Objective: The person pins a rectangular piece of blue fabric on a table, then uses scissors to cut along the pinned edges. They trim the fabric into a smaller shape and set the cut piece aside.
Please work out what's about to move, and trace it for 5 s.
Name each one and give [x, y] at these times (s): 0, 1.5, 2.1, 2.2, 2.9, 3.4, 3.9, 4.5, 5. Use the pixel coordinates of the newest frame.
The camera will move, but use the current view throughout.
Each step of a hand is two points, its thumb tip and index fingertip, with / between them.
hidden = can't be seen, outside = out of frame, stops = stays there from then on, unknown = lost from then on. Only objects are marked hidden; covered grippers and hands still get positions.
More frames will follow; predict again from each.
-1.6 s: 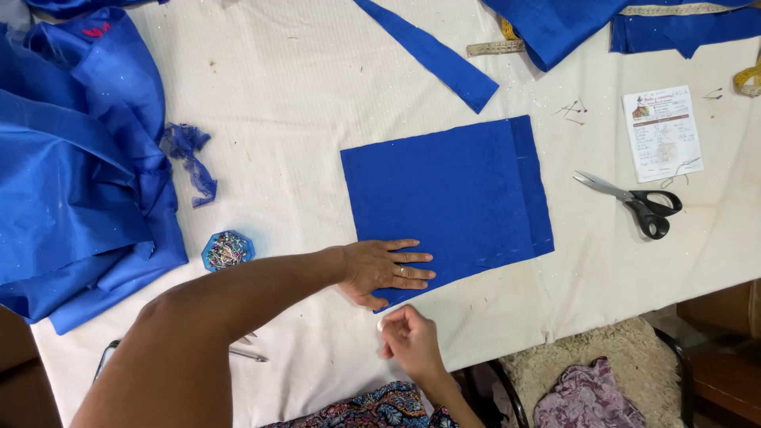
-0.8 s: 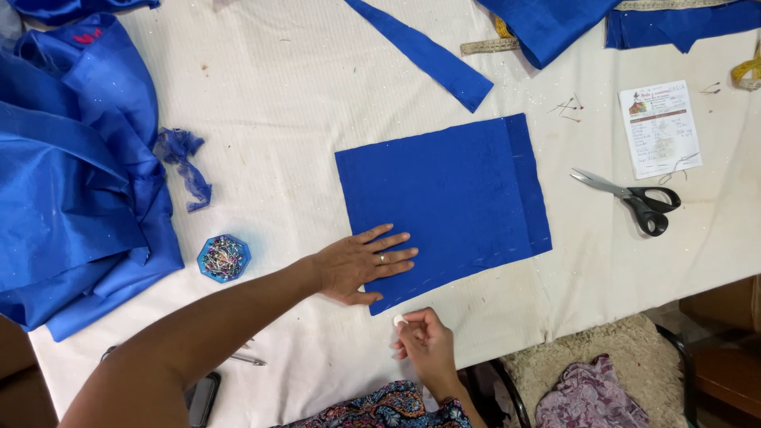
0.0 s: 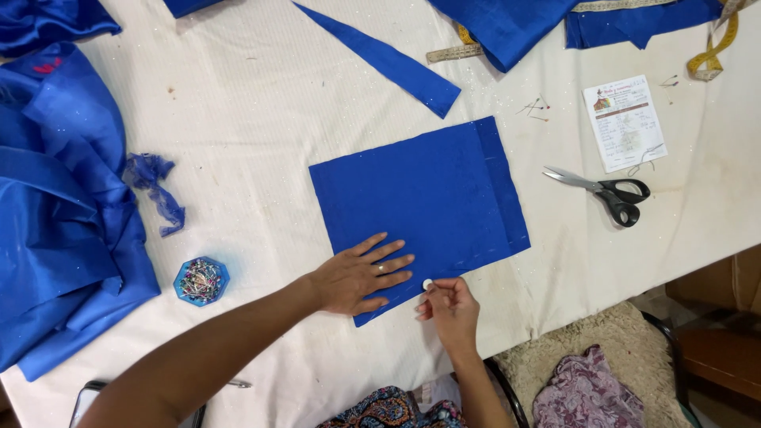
white tailor's chalk: [428, 284] [403, 306] [388, 312] [386, 312] [375, 327] [466, 317] [589, 156] [582, 147] [577, 141]
left hand: [389, 303]/[413, 275] [386, 300]/[410, 286] [367, 318]/[409, 289] [367, 320]/[410, 289] [368, 321]/[412, 289] [394, 308]/[410, 263] [352, 275]/[344, 259] [355, 288]/[340, 285] [354, 291]/[344, 285]
right hand: [430, 287]/[432, 285] [406, 308]/[407, 308] [389, 311]/[391, 314] [387, 312]/[390, 316] [375, 326]/[379, 329] [471, 324]/[465, 318] [597, 155]/[590, 152] [545, 131]/[550, 126] [479, 199]/[474, 194]

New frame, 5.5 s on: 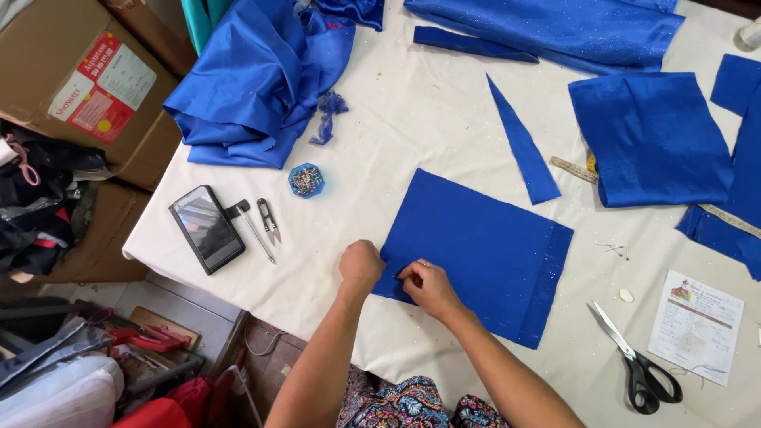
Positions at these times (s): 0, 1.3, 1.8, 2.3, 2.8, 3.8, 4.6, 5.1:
rectangular blue fabric piece: [474, 256] [474, 256] [469, 257] [468, 257] [466, 258] [464, 258] stops
sewing pin: hidden hidden hidden hidden hidden hidden [617, 254] [643, 276]
left hand: [376, 265]/[372, 260] [384, 271]/[386, 265] [382, 272]/[385, 265] [380, 272]/[384, 264] [385, 273]/[368, 265] [369, 291]/[387, 288] [513, 320]/[504, 318] [532, 328]/[526, 327]
right hand: [404, 279]/[402, 275] [406, 282]/[402, 274] [402, 278]/[404, 272] [404, 271]/[411, 266] [437, 287]/[457, 253] [621, 264]/[626, 258] [624, 262]/[623, 263] [651, 286]/[649, 289]

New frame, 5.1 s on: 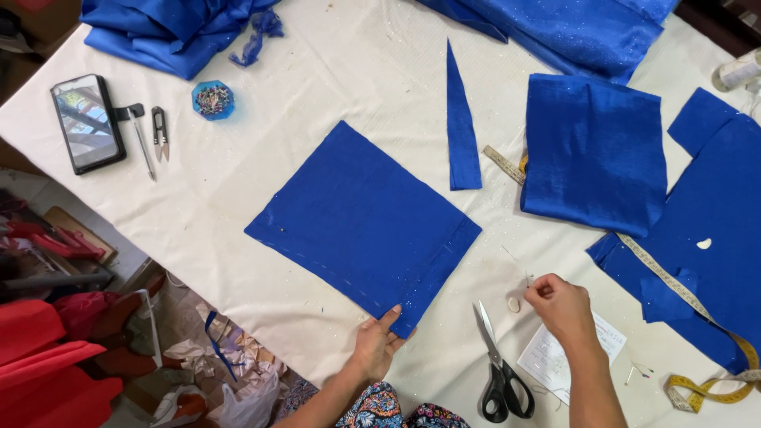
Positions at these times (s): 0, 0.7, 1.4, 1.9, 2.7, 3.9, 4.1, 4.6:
sewing pin: [528, 282] [415, 302] [408, 311] [407, 309] stops
right hand: [531, 293]/[529, 296] [423, 303]/[416, 303] [410, 314]/[405, 318] [409, 313]/[408, 316] [410, 307]/[422, 314] [414, 313]/[417, 318] [412, 310]/[415, 317] [410, 309]/[422, 320]

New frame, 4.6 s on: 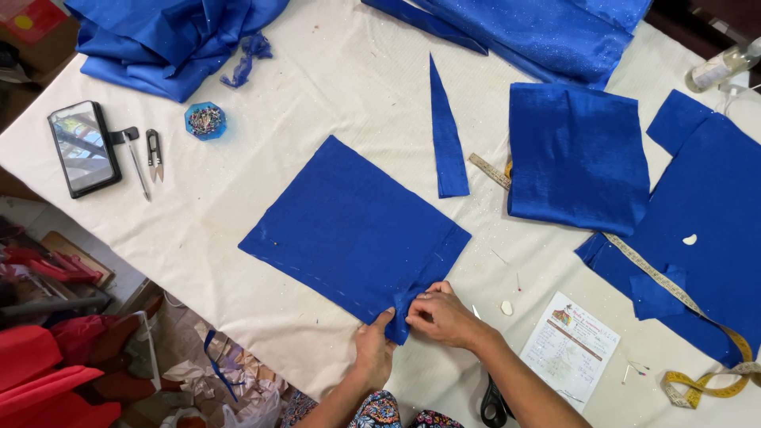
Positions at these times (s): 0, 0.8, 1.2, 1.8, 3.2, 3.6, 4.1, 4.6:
sewing pin: [405, 314] [364, 308] stops
red-headed sewing pin: hidden [517, 289] [487, 275] [326, 266] [325, 272] [326, 277] [323, 273] [319, 271]
left hand: [393, 308]/[388, 305] [378, 298]/[354, 311] [313, 256]/[314, 252] [314, 255]/[317, 263] [317, 256]/[317, 263] [317, 255]/[315, 261] [317, 258]/[315, 261] [324, 270]/[333, 266]
right hand: [406, 317]/[417, 328] [517, 288]/[521, 291] [490, 272]/[492, 266] [330, 272]/[329, 269] [324, 277]/[330, 275] [326, 277]/[330, 275] [324, 273]/[328, 272] [503, 266]/[516, 259]

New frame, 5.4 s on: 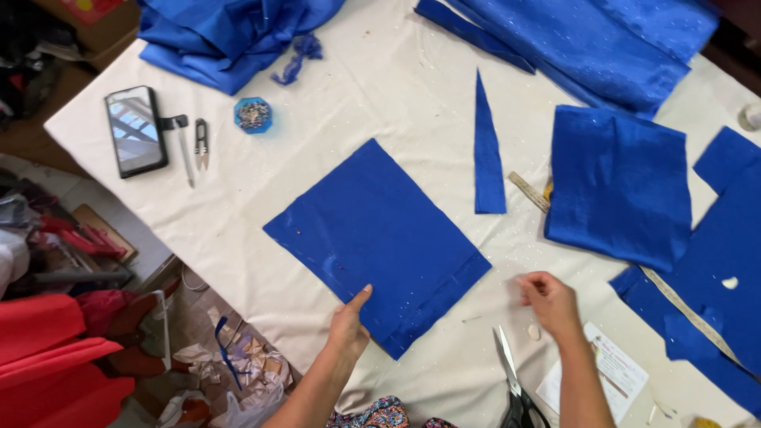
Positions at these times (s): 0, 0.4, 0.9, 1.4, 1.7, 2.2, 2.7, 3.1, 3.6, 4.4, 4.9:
rectangular blue fabric piece: [378, 246] [380, 247] [378, 246] [378, 247] [378, 246] [378, 244] [376, 247] [390, 266] [354, 284] [353, 281] [359, 218]
white-headed sewing pin: [518, 281] [384, 300] [385, 306] [385, 304] [385, 308] [386, 304] [402, 188] stops
left hand: [371, 286]/[369, 282] [374, 287]/[371, 287] [382, 294]/[373, 290] [377, 295]/[371, 294] [367, 287]/[360, 281] [374, 290]/[363, 284] [398, 320]/[396, 316] [320, 293]/[323, 294] [301, 220]/[297, 218] [289, 241]/[288, 236] [385, 146]/[399, 112]
right hand: [520, 282]/[521, 284] [391, 304]/[391, 308] [387, 302]/[389, 303] [385, 305]/[390, 309] [385, 308]/[390, 312] [388, 303]/[388, 306] [424, 231]/[455, 212] [431, 300]/[439, 296] [356, 292]/[378, 250] [439, 237]/[451, 233] [425, 322]/[429, 323]

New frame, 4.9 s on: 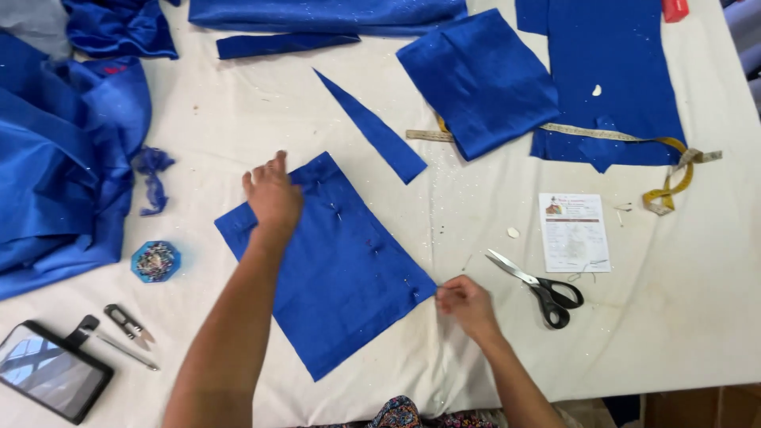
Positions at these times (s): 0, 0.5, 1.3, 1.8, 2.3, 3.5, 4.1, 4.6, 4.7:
black-handled scissors: [536, 284] [541, 283] [497, 334] [483, 324] [486, 323] [455, 297] [460, 301] [458, 298] [455, 296]
left hand: [293, 189]/[282, 154] [407, 274]/[378, 231] [397, 357]/[389, 343] [400, 324]/[404, 321] [422, 289]/[427, 293] [432, 284]/[433, 289] stops
right hand: [439, 292]/[442, 289] [551, 311]/[555, 293] [512, 373]/[497, 359] [498, 354]/[482, 344] [507, 352]/[488, 334] [463, 321]/[476, 333] [468, 327]/[480, 336] [468, 325]/[480, 337] [462, 319]/[471, 330]

